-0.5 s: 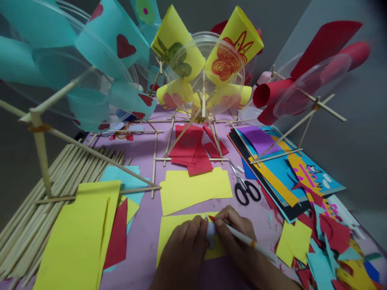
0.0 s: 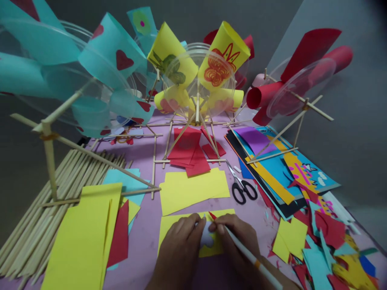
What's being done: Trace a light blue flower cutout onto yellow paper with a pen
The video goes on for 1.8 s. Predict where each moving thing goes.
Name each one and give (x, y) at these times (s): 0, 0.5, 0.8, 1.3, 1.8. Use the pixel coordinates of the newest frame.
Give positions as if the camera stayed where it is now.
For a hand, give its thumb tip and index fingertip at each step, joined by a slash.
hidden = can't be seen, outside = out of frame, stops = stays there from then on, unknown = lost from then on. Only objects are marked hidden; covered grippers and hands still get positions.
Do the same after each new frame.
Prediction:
white pen with red tip: (243, 249) (232, 267) (232, 261) (245, 235) (237, 231)
right hand: (219, 226)/(214, 229) (211, 238)/(208, 248) (214, 238)/(209, 247) (220, 222)/(217, 222) (217, 220)/(218, 228)

